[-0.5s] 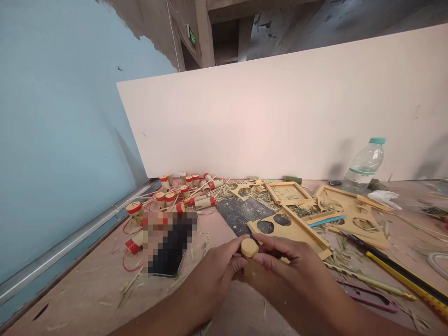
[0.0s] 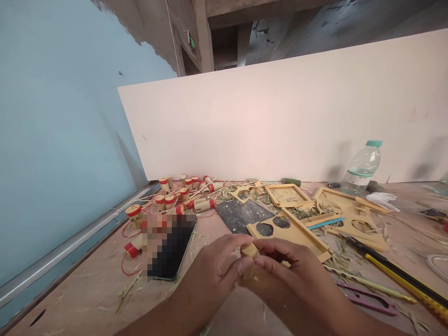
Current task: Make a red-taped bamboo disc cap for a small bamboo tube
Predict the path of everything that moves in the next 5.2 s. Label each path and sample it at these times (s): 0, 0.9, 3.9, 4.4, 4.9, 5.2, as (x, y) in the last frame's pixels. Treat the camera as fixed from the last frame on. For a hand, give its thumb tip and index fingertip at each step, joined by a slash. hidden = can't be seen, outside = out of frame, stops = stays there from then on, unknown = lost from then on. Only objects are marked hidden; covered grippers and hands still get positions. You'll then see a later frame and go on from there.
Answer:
small bamboo tube with disc cap: (249, 252) (251, 259) (249, 261) (248, 263) (246, 263) (245, 259)
roll of red tape: hidden hidden hidden hidden (307, 314) (286, 315)
left hand: (251, 257)/(255, 243) (248, 260)/(260, 255) (244, 257)/(258, 254) (243, 256)/(256, 250) (248, 256)/(265, 254) (247, 254)/(257, 241)
right hand: (253, 257)/(246, 255) (251, 263)/(256, 274) unknown

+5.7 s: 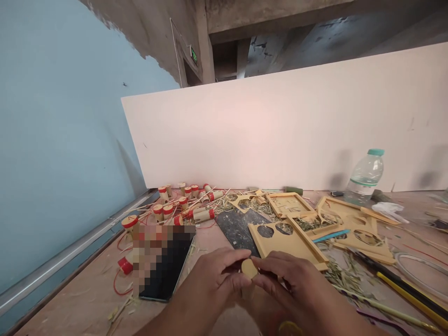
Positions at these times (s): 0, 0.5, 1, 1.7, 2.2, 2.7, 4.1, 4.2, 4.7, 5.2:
small bamboo tube with disc cap: (249, 272) (249, 268) (249, 276) (250, 278) (250, 277) (250, 280) stops
left hand: (256, 276)/(257, 267) (252, 274)/(257, 293) (245, 280)/(267, 283) (254, 281)/(256, 300) (251, 290)/(252, 306) (250, 293)/(250, 298) (246, 286)/(253, 283) (242, 288)/(252, 271) (232, 295)/(247, 272) unknown
right hand: (255, 274)/(251, 285) (256, 283)/(242, 284) (256, 282)/(259, 288) (254, 288)/(239, 282) (254, 285)/(237, 274) (255, 280)/(239, 287) (256, 281)/(244, 289) (257, 281)/(243, 287) (264, 286)/(240, 271) (259, 282)/(244, 277)

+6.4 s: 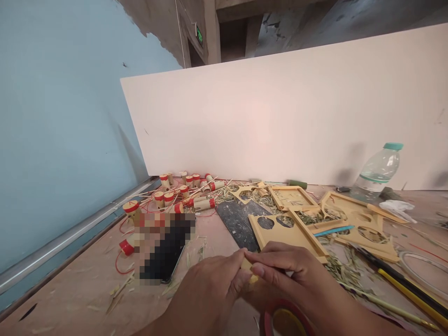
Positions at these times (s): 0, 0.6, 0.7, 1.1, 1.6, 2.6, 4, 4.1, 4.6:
small bamboo tube with disc cap: (249, 270) (248, 273) (248, 273) (250, 288) stops
roll of red tape: (286, 320) (286, 320) (286, 320) (286, 320) (297, 318) (269, 297) (263, 264) stops
left hand: (249, 270)/(251, 279) (251, 274)/(253, 273) (252, 274)/(254, 271) (234, 259)/(239, 241) (234, 252)/(241, 229) (234, 284)/(254, 268) (237, 275)/(241, 267) (232, 269)/(242, 268) (231, 262)/(245, 266)
right hand: (249, 264)/(236, 263) (250, 264)/(239, 262) (250, 264)/(239, 261) (268, 242)/(269, 257) (305, 292)/(296, 297) outside/(255, 270) (276, 275)/(264, 281) (278, 273)/(265, 281) (277, 276)/(271, 287)

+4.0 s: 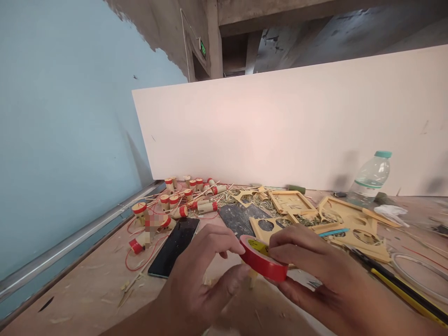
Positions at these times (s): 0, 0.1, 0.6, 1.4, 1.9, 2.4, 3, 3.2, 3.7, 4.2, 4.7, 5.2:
roll of red tape: (263, 258) (264, 257) (266, 256) (266, 264) (273, 261) (267, 262) (290, 244) (282, 234) (285, 231) (279, 250) (278, 239) (284, 246)
left hand: (240, 265)/(245, 256) (236, 260)/(245, 257) (235, 254)/(247, 257) (234, 260)/(239, 266) (234, 254)/(241, 252) (236, 253)/(240, 262) (232, 223)/(224, 240) (237, 223)/(229, 237) (248, 261)/(237, 227) (231, 242)/(231, 238) (225, 228)/(223, 240) (217, 217)/(214, 228)
right hand: (275, 267)/(264, 271) (276, 265)/(265, 270) (276, 268)/(270, 277) (275, 279)/(266, 283) (285, 270)/(266, 272) (286, 273)/(262, 272) (290, 251)/(276, 243) (284, 223)/(273, 199) (282, 214)/(266, 208) (275, 226)/(259, 228) (275, 218)/(264, 210) (286, 240)/(263, 216)

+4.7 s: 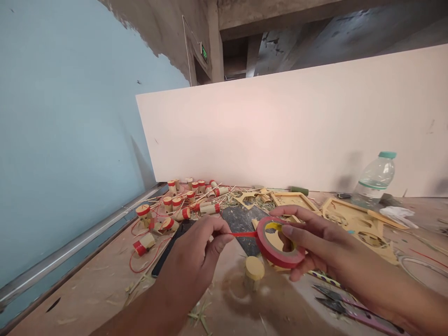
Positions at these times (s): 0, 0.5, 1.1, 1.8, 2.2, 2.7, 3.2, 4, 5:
roll of red tape: (281, 242) (288, 248) (311, 282) (304, 304) (300, 306) (306, 298) (315, 319) (311, 314) (313, 315)
left hand: (228, 230)/(226, 242) (220, 219)/(218, 230) (239, 241)/(235, 253) (237, 276)/(232, 289) (239, 275)/(235, 286) (245, 274)/(239, 285) (247, 278)/(242, 287) (246, 273)/(244, 283) (241, 280)/(245, 293)
right hand: (278, 220)/(267, 212) (290, 243)/(265, 218) (300, 304)/(301, 290) (281, 293)/(253, 263) (280, 293)/(248, 270) (284, 280)/(257, 259) (298, 302)/(256, 271) stops

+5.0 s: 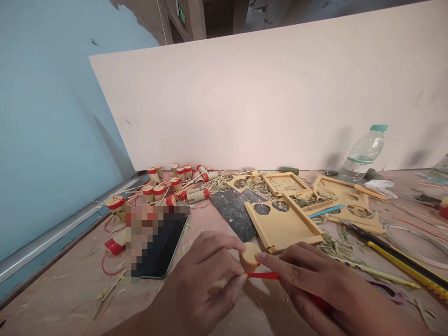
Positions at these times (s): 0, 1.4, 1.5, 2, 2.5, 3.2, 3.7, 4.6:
left hand: (235, 271)/(240, 285) (235, 261)/(237, 275) (235, 262)/(237, 275) (232, 265)/(239, 283) (233, 262)/(235, 278) (234, 263)/(236, 277) (234, 262)/(237, 276) (233, 260)/(236, 272)

